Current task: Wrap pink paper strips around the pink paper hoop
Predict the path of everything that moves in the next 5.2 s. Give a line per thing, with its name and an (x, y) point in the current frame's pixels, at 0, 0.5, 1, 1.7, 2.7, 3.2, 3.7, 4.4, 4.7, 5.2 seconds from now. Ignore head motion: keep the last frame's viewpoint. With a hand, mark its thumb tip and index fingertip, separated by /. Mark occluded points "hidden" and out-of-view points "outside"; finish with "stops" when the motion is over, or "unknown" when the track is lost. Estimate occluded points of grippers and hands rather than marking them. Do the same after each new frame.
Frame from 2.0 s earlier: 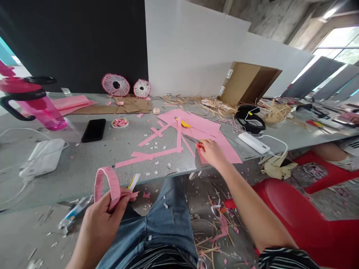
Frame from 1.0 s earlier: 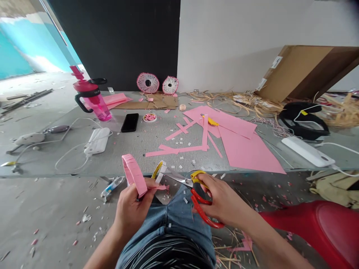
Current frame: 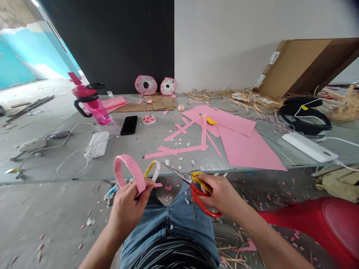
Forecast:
pink paper hoop: (130, 175) (137, 145) (142, 152) (142, 156) (132, 155) (139, 158) (134, 157) (136, 156) (135, 156) (144, 162)
red and yellow scissors: (196, 187) (209, 179) (194, 187) (189, 191) (229, 149) stops
yellow-cored tape roll: (153, 172) (151, 152) (145, 154) stops
left hand: (149, 183)/(154, 184) (149, 152)/(151, 153) (158, 155)/(157, 155) (159, 162)/(163, 163) (147, 155)/(149, 156) (154, 159)/(156, 158) (152, 159)/(154, 158) (153, 159)/(154, 158) (152, 157)/(153, 157) (159, 158)/(156, 168)
right hand: (196, 192)/(196, 187) (204, 182)/(205, 178) (196, 190)/(194, 181) (192, 197)/(192, 186) (229, 146)/(229, 146) (162, 176)/(163, 177) (159, 176)/(160, 180) (152, 180)/(157, 186) (161, 173)/(165, 178) (162, 161)/(163, 164)

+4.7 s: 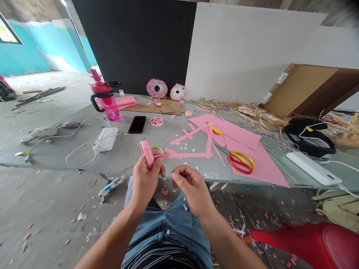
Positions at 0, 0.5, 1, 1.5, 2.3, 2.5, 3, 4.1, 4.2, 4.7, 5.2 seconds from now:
pink paper hoop: (147, 154) (156, 160) (157, 159) (153, 159) (160, 158) (160, 157) (162, 156) (160, 155) (160, 155) (163, 161) (162, 161)
left hand: (163, 156)/(163, 157) (171, 158)/(165, 168) (173, 158)/(167, 169) (171, 159)/(170, 161) (172, 158)/(169, 165) (170, 158)/(168, 164) (170, 160)/(171, 168) (171, 160)/(169, 170) (170, 159)/(168, 169) (180, 163)/(171, 171) (180, 161)/(168, 172)
right hand: (172, 173)/(173, 179) (173, 162)/(172, 164) (174, 161)/(174, 164) (173, 161)/(172, 164) (176, 162)/(175, 166) (177, 163)/(177, 167) (177, 165)/(176, 166) (176, 164)/(175, 169) (176, 164)/(176, 170) (179, 162)/(176, 166) (185, 164)/(179, 164)

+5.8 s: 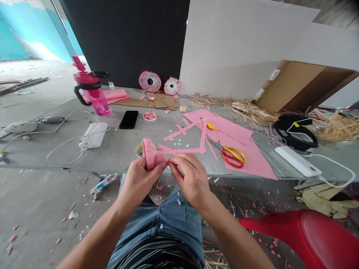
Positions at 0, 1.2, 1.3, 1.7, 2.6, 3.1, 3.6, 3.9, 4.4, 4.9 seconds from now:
pink paper hoop: (149, 155) (149, 155) (151, 156) (162, 168) (161, 177) (161, 181) (161, 182) (160, 179) (160, 177) (152, 171)
left hand: (168, 162)/(167, 165) (169, 166)/(165, 168) (169, 166)/(164, 170) (172, 185)/(162, 189) (156, 187)/(161, 184) (161, 185)/(154, 191) (159, 183)/(152, 193) (158, 183)/(153, 194) (160, 184)/(150, 197) (163, 192)/(159, 193)
right hand: (172, 161)/(168, 165) (189, 154)/(186, 159) (189, 156)/(187, 161) (180, 172)/(169, 175) (167, 178)/(165, 182) (168, 177)/(167, 181) (168, 178)/(168, 181) (168, 174)/(165, 173) (167, 193)/(160, 186) (165, 192)/(164, 194)

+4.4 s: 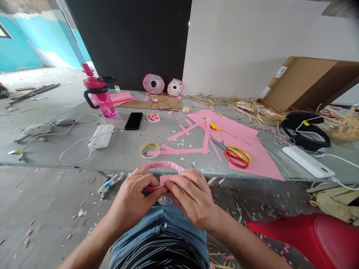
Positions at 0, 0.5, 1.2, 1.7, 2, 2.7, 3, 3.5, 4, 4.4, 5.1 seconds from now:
pink paper hoop: (163, 175) (156, 170) (168, 181) (168, 184) (170, 186) (157, 188) (156, 182) (164, 187) (162, 202) (160, 197) (159, 187)
left hand: (163, 182)/(154, 194) (165, 190)/(162, 190) (167, 179)/(165, 189) (170, 181)/(160, 196) (167, 186)/(166, 194) (160, 205)/(153, 217) (160, 209)/(152, 218) (165, 213)/(160, 220) (170, 235)/(161, 244) (169, 228)/(163, 233) (155, 209)/(161, 214)
right hand: (170, 190)/(163, 184) (167, 189)/(167, 191) (172, 176)/(170, 186) (166, 188)/(167, 183) (167, 190)/(167, 183) (158, 208)/(165, 207) (157, 210)/(166, 207) (165, 213)/(172, 213) (164, 239)/(172, 234) (163, 233)/(171, 225) (190, 186)/(178, 185)

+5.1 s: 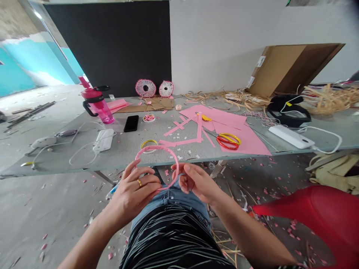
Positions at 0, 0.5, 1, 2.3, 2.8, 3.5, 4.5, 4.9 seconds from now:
pink paper hoop: (158, 168) (165, 166) (165, 168) (165, 201) (166, 205) (172, 204) (174, 201) (172, 198)
left hand: (156, 186)/(161, 189) (159, 190)/(161, 180) (162, 194)/(165, 192) (154, 178)/(149, 198) (156, 185)/(149, 205) (171, 197)/(161, 218) (172, 198)/(169, 216) (168, 194)/(164, 212)
right hand: (183, 163)/(174, 167) (175, 181)/(171, 185) (175, 186)/(173, 189) (172, 169)/(173, 184) (169, 178)/(177, 191) (167, 202)/(178, 201) (170, 200)/(182, 202) (171, 195)/(179, 200)

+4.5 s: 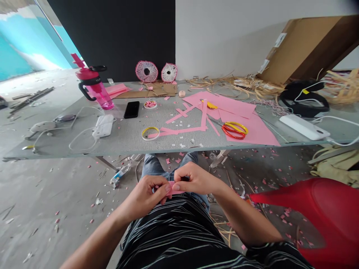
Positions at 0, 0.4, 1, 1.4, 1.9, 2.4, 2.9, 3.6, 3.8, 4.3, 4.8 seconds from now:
pink paper hoop: (174, 188) (173, 185) (170, 180) (170, 178) (168, 179) (167, 184) (166, 188) (168, 191) (169, 193) (170, 184) (167, 183)
left hand: (173, 185)/(170, 202) (168, 181)/(164, 198) (163, 174)/(158, 186) (155, 165)/(157, 180) (157, 161)/(154, 173) (154, 162)/(150, 178) (158, 161)/(151, 178) (163, 163)/(156, 177) (163, 164)/(160, 175) (158, 166)/(155, 182) (154, 163)/(150, 178)
right hand: (171, 187)/(183, 190) (172, 182)/(180, 187) (173, 174)/(176, 181) (177, 161)/(183, 171) (181, 155)/(182, 169) (178, 157)/(180, 170) (175, 162)/(179, 174) (176, 165)/(180, 177) (175, 165)/(180, 177) (182, 160)/(183, 172) (181, 162)/(181, 175)

